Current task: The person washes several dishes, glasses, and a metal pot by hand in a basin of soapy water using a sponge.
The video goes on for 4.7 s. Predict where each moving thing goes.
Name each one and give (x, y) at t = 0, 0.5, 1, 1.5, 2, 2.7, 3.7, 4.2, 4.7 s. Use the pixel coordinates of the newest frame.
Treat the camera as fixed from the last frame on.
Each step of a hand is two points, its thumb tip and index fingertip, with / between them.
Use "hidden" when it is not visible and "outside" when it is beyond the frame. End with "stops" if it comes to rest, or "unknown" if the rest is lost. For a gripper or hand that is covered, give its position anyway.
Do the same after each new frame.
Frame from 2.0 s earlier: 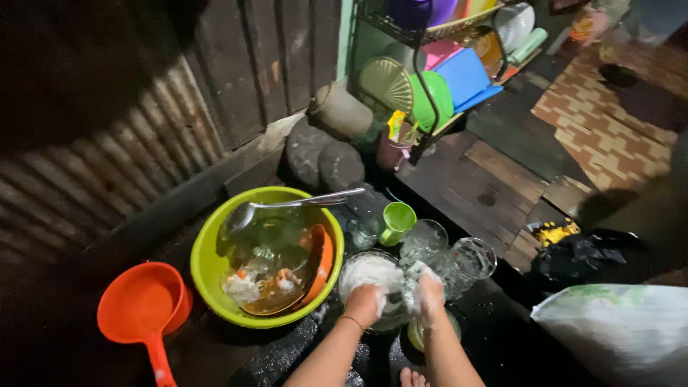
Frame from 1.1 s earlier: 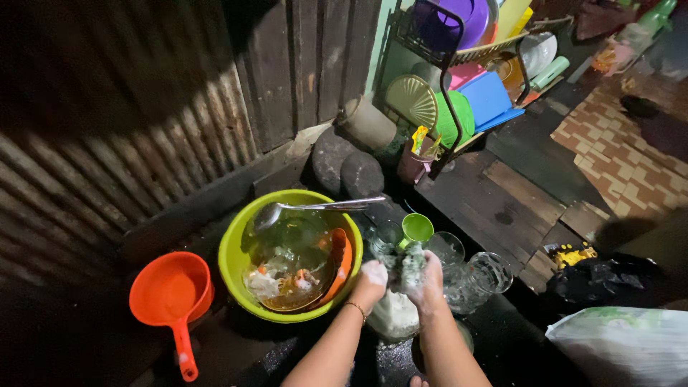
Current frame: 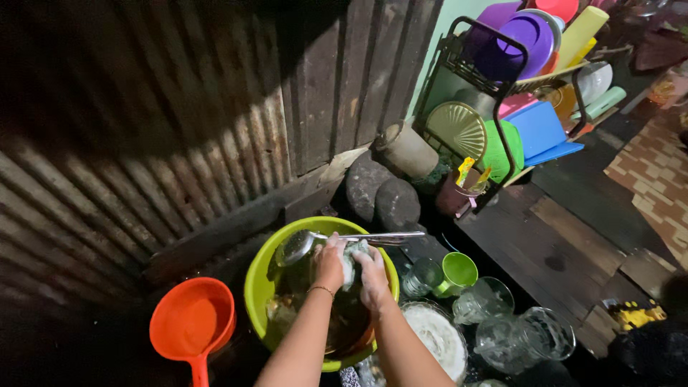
green scouring sponge: (357, 255) (352, 262) (349, 269) (341, 268) (342, 259) (367, 245) (397, 280) (434, 319) (459, 312)
clear patterned glass plate: (306, 279) (318, 277) (319, 276) (312, 282) (313, 291) (331, 275) (359, 275) (414, 316) (437, 326)
left hand: (340, 255)/(346, 241) (335, 255)/(338, 243) (326, 265)/(328, 261) (302, 297)/(282, 287) (303, 301)/(289, 297) (306, 270)/(315, 262) (316, 259)/(330, 262) (377, 282)/(389, 283) (397, 291)/(407, 303)
right hand: (357, 252)/(358, 244) (344, 266)/(360, 255) (342, 275)/(359, 260) (335, 268)/(351, 249) (336, 252)/(348, 247) (363, 242)/(380, 230) (393, 273)/(395, 250) (416, 323)/(415, 301) (440, 322)/(443, 295)

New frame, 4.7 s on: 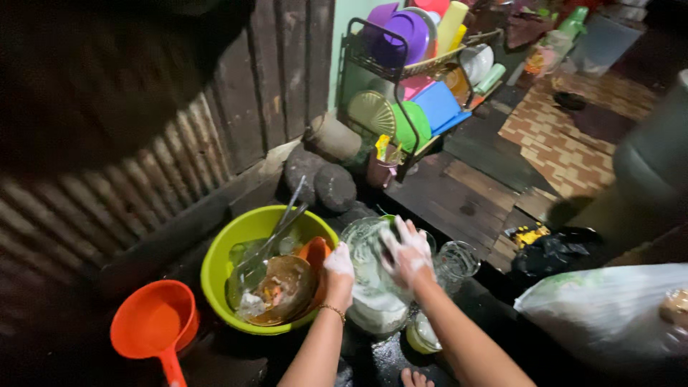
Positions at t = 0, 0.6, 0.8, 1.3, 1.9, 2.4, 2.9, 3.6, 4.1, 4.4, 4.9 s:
green scouring sponge: (389, 247) (366, 244) (390, 227) (388, 237) (373, 252) (370, 264) (383, 252) (360, 251) (376, 236) (358, 250) (353, 249)
clear patterned glass plate: (374, 261) (397, 279) (388, 268) (373, 263) (355, 253) (350, 256) (359, 260) (385, 279) (382, 270) (393, 282) (388, 280)
left hand: (340, 245)/(352, 255) (368, 263)/(372, 252) (368, 269)/(371, 248) (343, 250)/(349, 256) (323, 246)/(332, 248) (316, 247)/(327, 252) (321, 246)/(334, 253) (362, 264)/(363, 257) (363, 267)/(359, 246) (365, 274)/(365, 259) (361, 267)/(358, 254)
right hand: (376, 258)/(376, 237) (367, 256)/(360, 233) (377, 234)/(379, 222) (374, 235)/(374, 226) (358, 265)/(356, 247) (360, 273)/(358, 262) (370, 262)/(369, 244) (356, 246)/(357, 232) (364, 234)/(366, 233) (355, 250)/(359, 242) (342, 248)/(349, 241)

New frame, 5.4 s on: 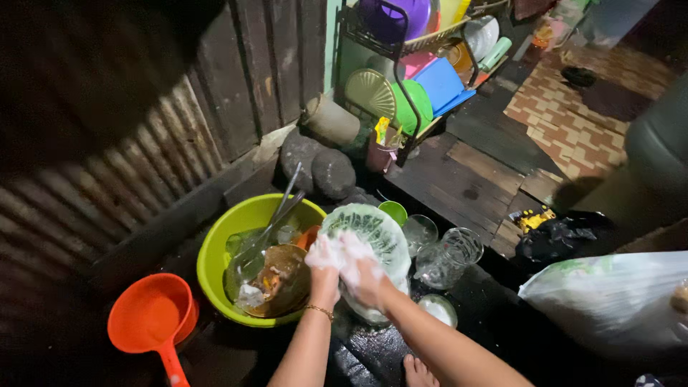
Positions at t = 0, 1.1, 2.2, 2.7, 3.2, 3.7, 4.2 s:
green scouring sponge: (350, 261) (346, 267) (382, 231) (375, 224) (373, 255) (370, 257) (361, 281)
clear patterned glass plate: (364, 248) (354, 251) (366, 256) (379, 272) (357, 247) (348, 247) (350, 250)
left hand: (323, 237)/(333, 238) (326, 244)/(324, 239) (335, 248)/(335, 242) (356, 265)/(355, 250) (317, 240)/(329, 239) (311, 239)/(320, 241) (303, 228)/(319, 231)
right hand: (343, 261)/(340, 238) (340, 274)/(334, 258) (365, 245)/(366, 219) (359, 219)/(365, 219) (357, 260)/(362, 253) (362, 268)/(356, 254) (355, 293)/(348, 283)

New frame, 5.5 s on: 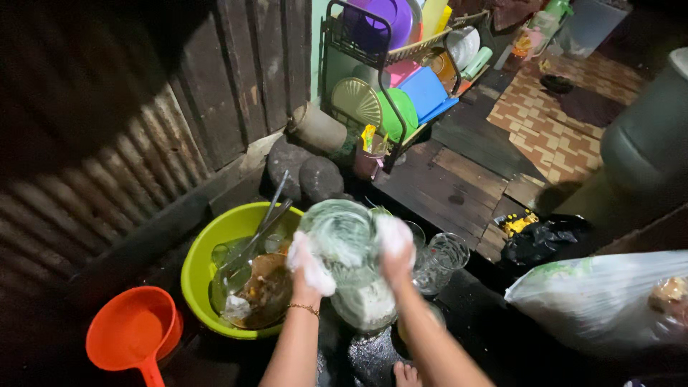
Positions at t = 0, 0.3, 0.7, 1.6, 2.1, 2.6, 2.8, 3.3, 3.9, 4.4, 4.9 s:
green scouring sponge: (387, 236) (359, 230) (355, 266) (378, 232) (372, 213) (351, 229) (383, 229) (372, 218) (381, 216) (387, 236) (370, 253)
clear patterned glass plate: (343, 243) (348, 243) (351, 239) (346, 246) (358, 259) (348, 247) (348, 247) (355, 254) (353, 251) (354, 230) (348, 245)
left hand: (304, 236)/(316, 233) (323, 235)/(331, 234) (321, 233)/(328, 231) (313, 233)/(319, 231) (324, 236)/(334, 232) (328, 239)/(335, 236) (316, 237)/(322, 234) (328, 239)/(333, 236) (318, 234)/(327, 230) (312, 226)/(319, 230) (319, 243)/(330, 235)
right hand: (381, 236)/(374, 218) (352, 242)/(358, 220) (347, 266)/(343, 248) (373, 225)/(369, 214) (364, 214)/(361, 202) (343, 232)/(347, 220) (377, 225)/(375, 214) (363, 213)/(361, 212) (375, 209)/(370, 209) (383, 240)/(375, 227) (356, 263)/(359, 243)

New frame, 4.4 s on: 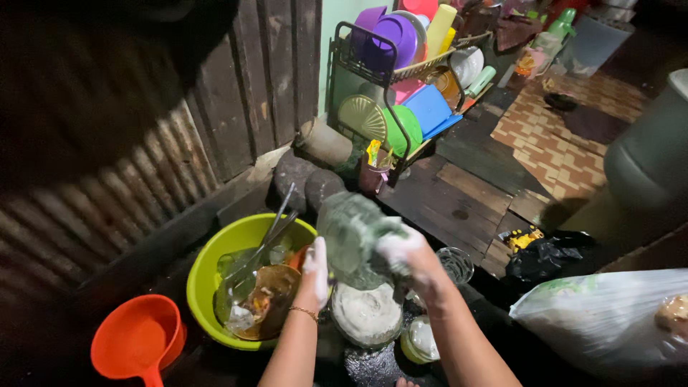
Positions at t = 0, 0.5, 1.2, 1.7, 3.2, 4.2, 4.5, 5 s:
green scouring sponge: (387, 245) (370, 261) (363, 252) (392, 280) (364, 298) (319, 252) (306, 246) (296, 240)
clear patterned glass plate: (355, 239) (349, 254) (374, 264) (370, 287) (368, 303) stops
left hand: (314, 234)/(321, 239) (320, 252)/(331, 244) (330, 251)/(337, 251) (346, 267)/(349, 263) (350, 278)/(334, 284) (299, 260)/(303, 260) (286, 263)/(283, 257) (286, 276)/(281, 253)
right hand: (383, 248)/(375, 236) (356, 271)/(360, 252) (347, 256)/(352, 246) (384, 270)/(391, 256) (360, 288)/(358, 283) (332, 238)/(318, 235) (315, 237)/(304, 234) (308, 222)/(291, 224)

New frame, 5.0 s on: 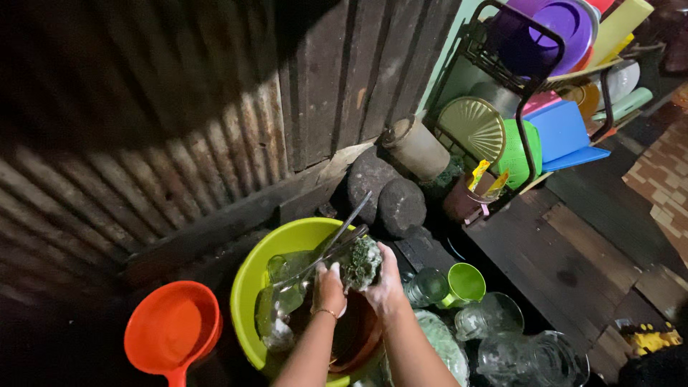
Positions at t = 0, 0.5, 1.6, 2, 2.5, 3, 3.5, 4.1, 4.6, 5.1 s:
green scouring sponge: (360, 261) (355, 250) (389, 255) (396, 270) (398, 308) (500, 369) (464, 328) (448, 342) stops
small clear drinking glass: hidden hidden (344, 296) (340, 323) (386, 333) (462, 334) (432, 313) (436, 317) (425, 307) (434, 319)
steel ladle: (325, 252) (325, 252) (326, 273) (339, 274) stops
left hand: (337, 294)/(337, 265) (337, 273)/(335, 267) (341, 284)/(336, 283) (319, 286)/(345, 288) (383, 316)/(396, 318) (459, 367)/(478, 311) (418, 277)/(429, 285) (424, 283)/(425, 280) (415, 271)/(416, 268) (425, 285)/(427, 280)
right hand: (377, 243)/(358, 241) (370, 228)/(355, 230) (402, 237)/(386, 232) (409, 253)/(391, 246) (392, 325)/(395, 299) (491, 342)/(466, 322) (474, 345)/(481, 315) (434, 381)/(432, 353) (443, 366)/(439, 348) (451, 386)/(430, 342)

